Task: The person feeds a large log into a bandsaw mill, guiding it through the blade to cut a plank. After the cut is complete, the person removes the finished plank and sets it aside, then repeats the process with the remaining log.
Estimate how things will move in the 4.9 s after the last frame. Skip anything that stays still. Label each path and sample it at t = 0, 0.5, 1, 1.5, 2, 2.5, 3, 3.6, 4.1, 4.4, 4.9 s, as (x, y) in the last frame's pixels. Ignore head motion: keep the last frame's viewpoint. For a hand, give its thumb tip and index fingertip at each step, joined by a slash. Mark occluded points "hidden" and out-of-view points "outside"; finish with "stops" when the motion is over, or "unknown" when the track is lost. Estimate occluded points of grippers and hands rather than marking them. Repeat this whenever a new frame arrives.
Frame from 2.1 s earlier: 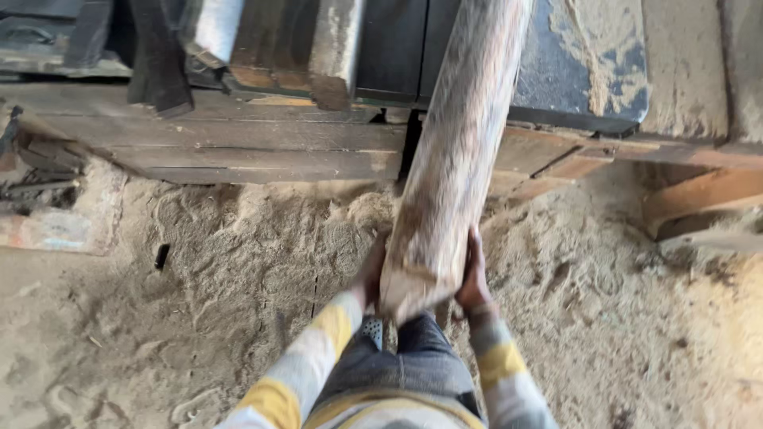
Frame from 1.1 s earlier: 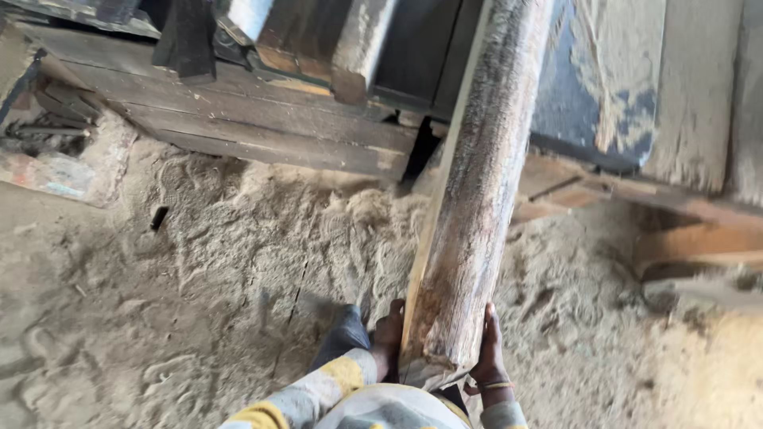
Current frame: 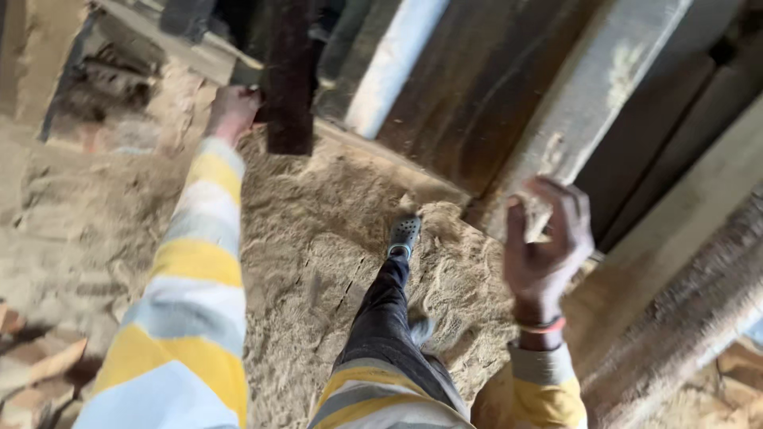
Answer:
bark-covered partly sawn log: (668, 310) (668, 310) (668, 310) (668, 310) (668, 310) (668, 310) (634, 315) (543, 352) (481, 394) (480, 406) (475, 387)
thin grey spacer strip: (191, 17) (217, 36) (375, 132) (459, 108) (455, 76) stops
wide dark guide board: (584, 113) (584, 113) (584, 113) (584, 113) (563, 129) (533, 144) stops
two-tone brown spacer board: (507, 95) (507, 95) (508, 104) (492, 108) stops
left hand: (259, 90)/(254, 83) (179, 72)/(164, 88) (318, 260)/(311, 270) (422, 217)/(411, 222) (463, 124)/(450, 135) (537, 337)/(529, 321) (514, 363)/(528, 366) outside/(411, 405) outside outside outside
right hand: (519, 192)/(529, 179) (437, 165)/(426, 167) (458, 175)/(447, 177) (546, 222)/(549, 215) (549, 176)/(595, 147) (701, 337)/(725, 312) (642, 409)/(609, 360) outside/(506, 420) outside outside outside

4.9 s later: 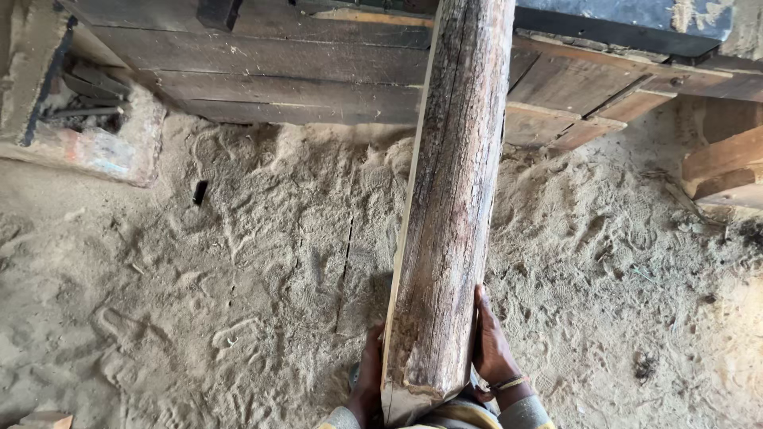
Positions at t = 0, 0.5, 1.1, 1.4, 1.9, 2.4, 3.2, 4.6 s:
bark-covered partly sawn log: (453, 203) (455, 210) (457, 200) (457, 196) (457, 190) (459, 182) (470, 159) (504, 113)
left hand: (375, 328)/(389, 326) (379, 320)/(406, 325) (420, 326)/(390, 282) (449, 337)/(391, 271) (447, 324)/(393, 260) (449, 311)/(394, 250) (460, 287)/(405, 229) (498, 215)/(440, 162)
right hand: (482, 296)/(476, 295) (485, 292)/(474, 285) (485, 287)/(467, 280) (485, 283)/(461, 277) (487, 274)/(466, 269) (489, 266)/(465, 264) (499, 245)/(473, 245) (534, 186)/(506, 187)

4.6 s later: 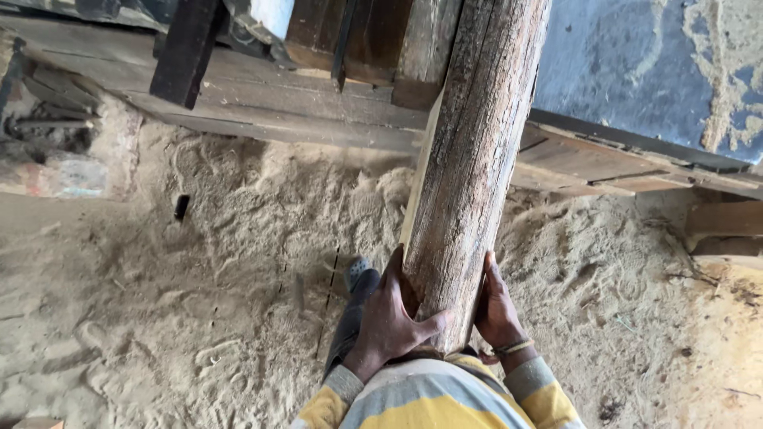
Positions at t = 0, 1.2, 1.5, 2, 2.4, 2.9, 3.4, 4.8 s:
bark-covered partly sawn log: (471, 173) (516, 81) (526, 40) (543, 2) outside outside outside outside
left hand: (446, 315)/(395, 244) (499, 214)/(439, 156) (511, 178)/(457, 105) (529, 131)/(491, 53) (529, 93)/(495, 23) (549, 27)/outside outside outside
right hand: (492, 260)/(467, 250) (536, 175)/(504, 175) (543, 143)/(510, 148) (554, 121)/(552, 113) (556, 86)/(555, 76) (574, 21)/(575, 14) outside outside

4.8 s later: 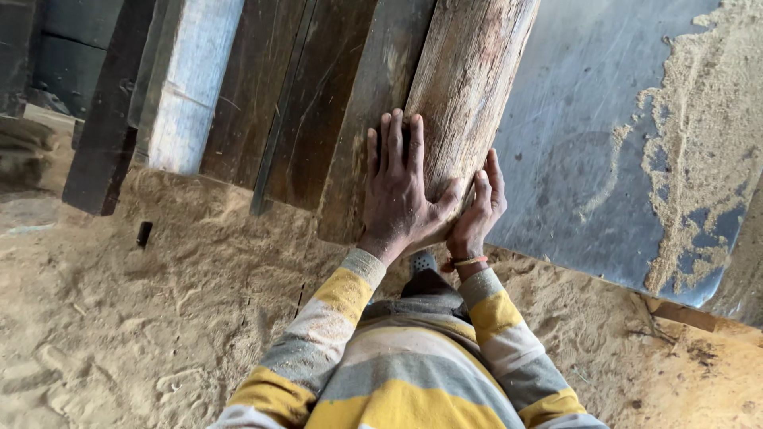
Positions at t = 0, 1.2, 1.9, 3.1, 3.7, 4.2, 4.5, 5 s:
bark-covered partly sawn log: (465, 95) (475, 26) outside hidden (516, 91) stops
thin grey spacer strip: (284, 105) (284, 105) (284, 105) (284, 105) (284, 105) (284, 105) (340, 7) (71, 1)
wide dark guide board: (372, 107) (372, 107) (372, 107) (372, 107) (417, 42) (456, 29) stops
thick grey spacer bar: (191, 86) (191, 86) (191, 86) (191, 86) (191, 86) (191, 86) (274, 13) (295, 6)
two-tone brown spacer board: (317, 101) (317, 101) (317, 101) (317, 101) (317, 101) (348, 36) (297, 64) (297, 64)
left hand: (457, 182)/(410, 117) (477, 35)/outside outside (366, 193)/(295, 186) (354, 180)/(361, 181) (170, 184)/(227, 182) (208, 125)/(151, 101) (204, 121)/(191, 113)
right hand: (482, 177)/(492, 153) (490, 155)/(489, 139) (484, 136)/(486, 125) (471, 127)/(471, 119) (422, 127)/(441, 95) (328, 78)/(352, 60) (238, 23)/(257, 39) outside

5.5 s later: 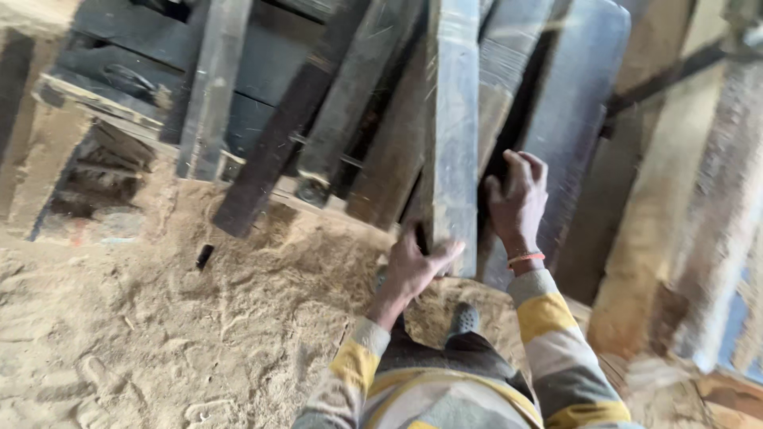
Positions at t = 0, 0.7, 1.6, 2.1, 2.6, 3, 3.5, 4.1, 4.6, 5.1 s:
wide dark guide board: (566, 125) (546, 162) (553, 157) (529, 147) (568, 233) (568, 233) (568, 233) (576, 238) (588, 206) (579, 201)
thick grey spacer bar: (453, 131) (458, 202) (482, 169) stops
long dark wooden strip: (286, 125) (286, 125) (295, 93) (264, 115) (281, 229) (376, 307) (424, 367) (505, 237) (530, 181) (544, 167)
left hand: (456, 243)/(445, 223) (417, 352)/(392, 321) (255, 199)/(224, 168) (274, 204)/(252, 210) (281, 309)/(269, 286) outside outside (397, 331)/(385, 334) (423, 263)/(408, 266) (525, 262)/(496, 231)
right hand: (492, 180)/(508, 153) (547, 203)/(575, 180) (534, 220)/(540, 213) (495, 245)/(479, 250) (537, 291)/(517, 283) (488, 336)/(489, 330) (528, 351)/(512, 352) (542, 291)/(587, 258) (551, 282)/(589, 247) (615, 315)/(618, 307)

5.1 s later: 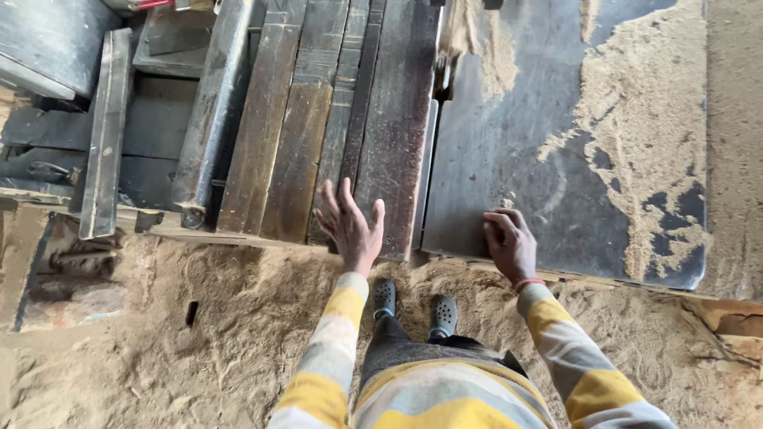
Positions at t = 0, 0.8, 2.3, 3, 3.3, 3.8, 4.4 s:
bark-covered partly sawn log: hidden hidden (573, 141) (548, 167) (513, 239) (482, 222) (505, 325)
left hand: (378, 200)/(342, 179) (377, 186)/(353, 171) (381, 179)/(366, 161) (398, 180)/(372, 158) (415, 244)/(407, 214) (471, 329)/(491, 346) (469, 341)/(484, 341)
right hand: (485, 224)/(486, 216) (496, 216)/(498, 209) (526, 150)/(616, 104) (494, 175)/(591, 140) (446, 249)/(543, 228) (458, 382)/(543, 335) (542, 358)/(544, 328)

